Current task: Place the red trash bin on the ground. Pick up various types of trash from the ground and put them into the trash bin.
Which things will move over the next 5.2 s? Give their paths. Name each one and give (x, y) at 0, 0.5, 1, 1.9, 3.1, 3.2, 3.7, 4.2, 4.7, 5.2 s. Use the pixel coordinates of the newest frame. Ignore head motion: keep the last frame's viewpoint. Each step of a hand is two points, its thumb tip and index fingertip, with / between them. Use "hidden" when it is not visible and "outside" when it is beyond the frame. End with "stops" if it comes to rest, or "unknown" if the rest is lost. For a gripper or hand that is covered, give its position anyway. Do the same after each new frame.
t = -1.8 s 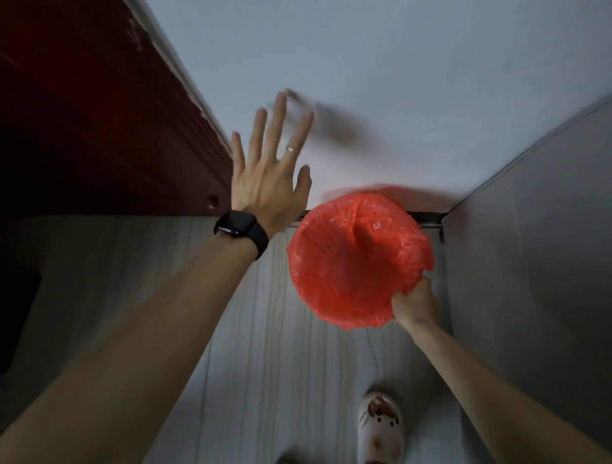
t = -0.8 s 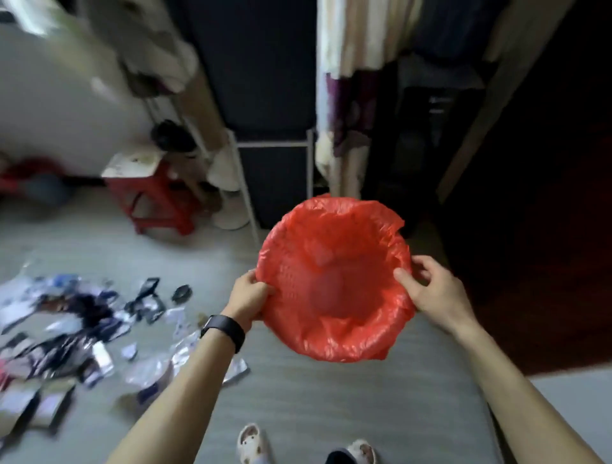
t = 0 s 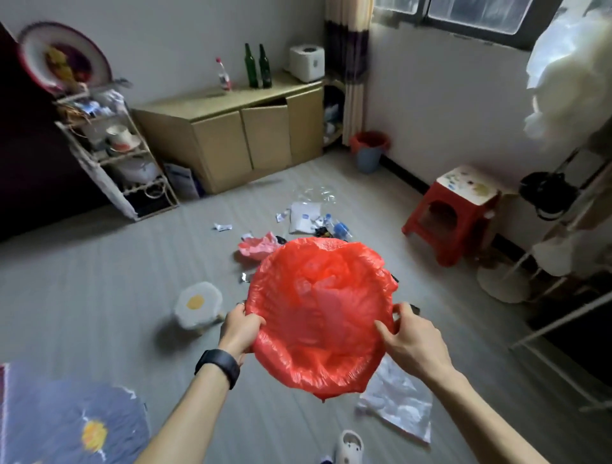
trash bin with red liner: (321, 316) (274, 185) (250, 142) (218, 131) (254, 180) stops
small white paper tag: (222, 227) (222, 227) (222, 227) (222, 227) (222, 227) (222, 227) (227, 226) (229, 228) (230, 194) (248, 178)
white printed paper scrap: hidden hidden hidden hidden (275, 205) (275, 205) (251, 214) (250, 222) (245, 222) (260, 180)
left hand: (260, 325)/(261, 314) (230, 203)/(230, 197) (218, 154)/(218, 149) (197, 135)/(198, 137) (244, 186)/(241, 189) (239, 183)/(239, 189) (225, 224)/(227, 222) (226, 227)/(226, 225) (229, 190)/(229, 193) (247, 177)/(249, 177)
right hand: (375, 319)/(388, 313) (310, 198)/(323, 199) (279, 151)/(288, 154) (236, 140)/(242, 145) (269, 212)/(275, 210) (268, 213)/(274, 209) (249, 219)/(247, 217) (249, 222)/(250, 220) (243, 212)/(243, 212) (256, 173)/(256, 175)

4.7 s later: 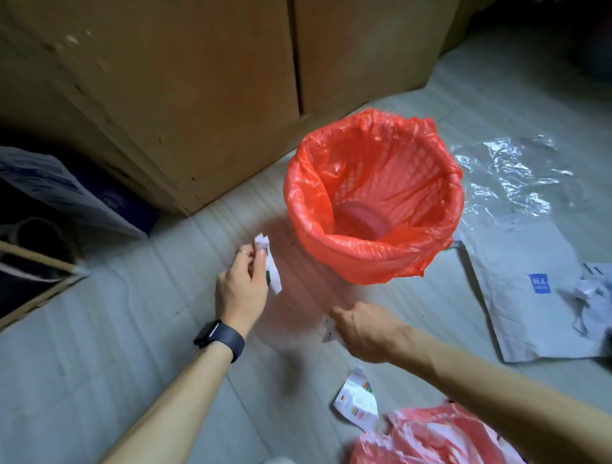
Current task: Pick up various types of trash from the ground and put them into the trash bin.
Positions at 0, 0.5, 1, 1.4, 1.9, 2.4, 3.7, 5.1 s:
trash bin with red liner: (374, 196) (374, 196) (363, 218) (332, 245) (328, 257) (327, 261) (330, 289) (330, 289)
small white paper tag: (269, 263) (362, 177) hidden hidden hidden hidden hidden hidden
white printed paper scrap: (331, 330) (393, 179) (326, 281) stops
small white packet with colored print: (357, 400) (357, 400) (357, 400) (357, 399) (346, 389) (413, 398) hidden hidden
black wrapper with white print: (488, 406) (488, 406) (488, 406) (488, 406) (488, 406) (488, 406) (498, 420) (577, 356)
black mesh-patterned wrapper: (556, 417) (556, 417) (556, 417) (556, 417) (556, 417) (556, 417) (556, 417) (488, 379)
left hand: (262, 248)/(264, 258) (343, 180)/(346, 171) (318, 284)/(327, 263) (296, 330)/(304, 302) (282, 337)/(302, 324) (310, 344)/(328, 327) (480, 420)/(473, 385) (566, 356)/(560, 347)
right hand: (338, 331)/(336, 323) (427, 166)/(435, 176) (444, 241)/(444, 263) (366, 403)/(360, 355) (349, 388)/(362, 387) (399, 378)/(428, 398) (515, 431)/(524, 407) (568, 424)/(552, 414)

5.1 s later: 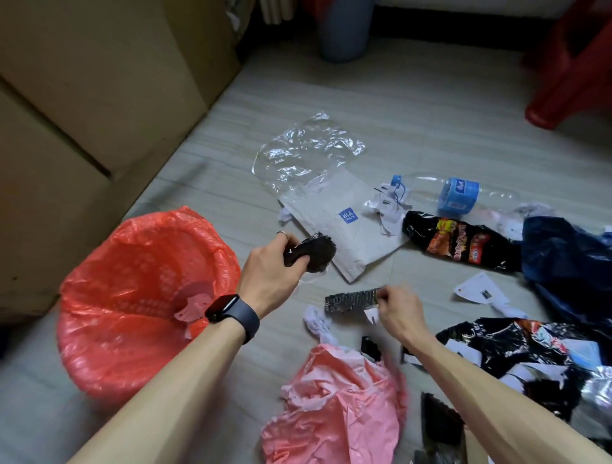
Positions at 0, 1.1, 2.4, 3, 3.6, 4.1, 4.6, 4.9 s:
black wrapper with white print: (312, 252) (168, 343) hidden hidden hidden hidden hidden hidden
black mesh-patterned wrapper: (351, 301) (172, 285) (183, 292) stops
clear plastic bag: (306, 155) (306, 155) (306, 155) (318, 196) (347, 239) (272, 203) (196, 196) (156, 230)
left hand: (306, 256)/(297, 252) (137, 316)/(142, 301) (300, 194)/(296, 170) (309, 229)/(308, 234) (348, 279)/(339, 266) (219, 223)/(198, 209) (82, 262)/(56, 214) (46, 306)/(44, 292)
right hand: (385, 298)/(377, 298) (149, 279)/(153, 271) (342, 263)/(336, 237) (346, 277)/(341, 251) (366, 246)/(361, 234) (323, 215)/(310, 198) (277, 250)/(263, 202) (236, 242)/(233, 229)

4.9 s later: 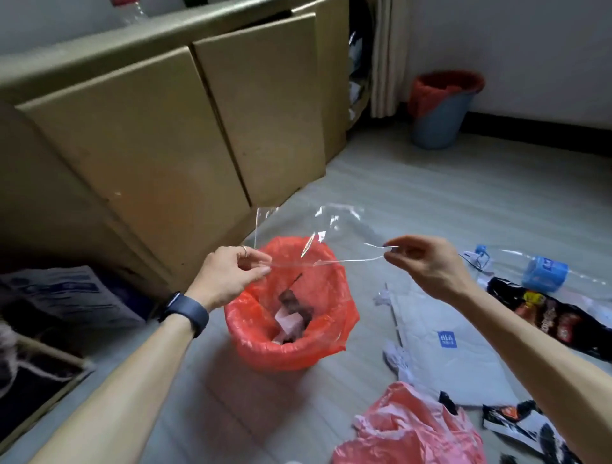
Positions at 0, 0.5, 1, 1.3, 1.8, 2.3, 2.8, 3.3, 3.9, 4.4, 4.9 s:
clear plastic bag: (316, 244) (292, 271) (292, 288) (289, 301) (297, 276) (301, 284) (301, 280) (280, 278) (291, 314) (298, 310) (298, 310)
left hand: (270, 270)/(270, 262) (238, 238)/(231, 236) (238, 290)/(242, 281) (253, 294)/(245, 286) (247, 275)/(247, 260) (243, 281)/(247, 275) (266, 284)/(258, 276) (237, 306)/(228, 271) (239, 315)/(220, 279) (269, 281)/(263, 256) (415, 323)/(416, 304)
right hand: (384, 257)/(384, 248) (334, 268)/(337, 255) (351, 269)/(340, 266) (359, 269)/(336, 278) (339, 287)/(334, 276) (362, 286)/(348, 279) (346, 275)/(342, 267) (303, 260)/(289, 249) (307, 298)/(308, 300) (318, 273)/(310, 273) (482, 351)/(492, 344)

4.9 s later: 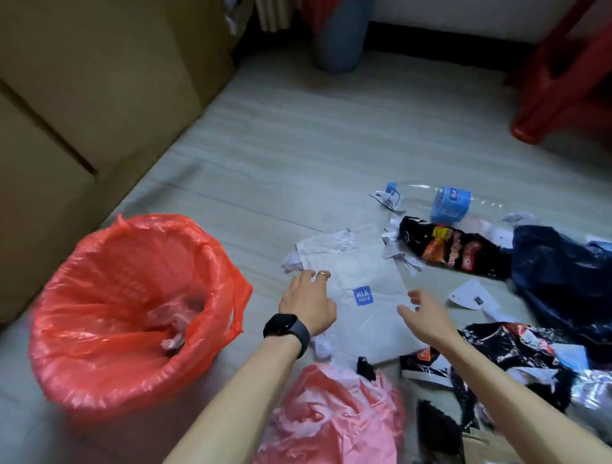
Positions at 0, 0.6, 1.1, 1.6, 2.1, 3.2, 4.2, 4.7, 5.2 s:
trash bin with red liner: (137, 311) (137, 311) (137, 311) (137, 311) (137, 311) (137, 311) (168, 297) (172, 299) (155, 309)
white padded mailer with blue logo: (359, 295) (362, 297) (352, 297) (336, 304) (346, 281) (249, 293) (168, 304) (178, 309) (157, 311)
left hand: (325, 297)/(326, 272) (324, 292)/(314, 270) (309, 285)/(294, 286) (276, 305)/(258, 282) (270, 337)/(268, 270) (186, 342)/(162, 294) (88, 353)/(66, 319) (89, 354)/(68, 317) (212, 288)/(216, 251)
right hand: (399, 307)/(408, 295) (395, 275)/(398, 277) (408, 286)/(407, 273) (409, 321)/(398, 269) (432, 335)/(418, 270) (308, 340)/(303, 285) (191, 292)/(193, 293) (194, 309)/(201, 296) (292, 311)/(284, 303)

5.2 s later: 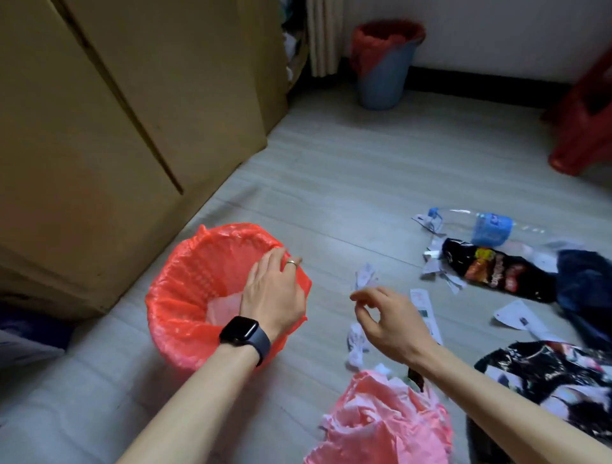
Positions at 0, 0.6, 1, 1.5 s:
crumpled white paper scrap: (365, 278) (365, 278) (359, 307) (360, 331)
white paper label strip: (425, 314) (425, 314) (420, 307) (449, 323)
left hand: (296, 283)/(297, 254) (365, 292)/(376, 271) (354, 307)/(355, 306) (362, 348)/(365, 326)
right hand: (360, 307)/(352, 300) (420, 322)/(422, 291) (421, 318)/(425, 314) (467, 330)/(463, 331)

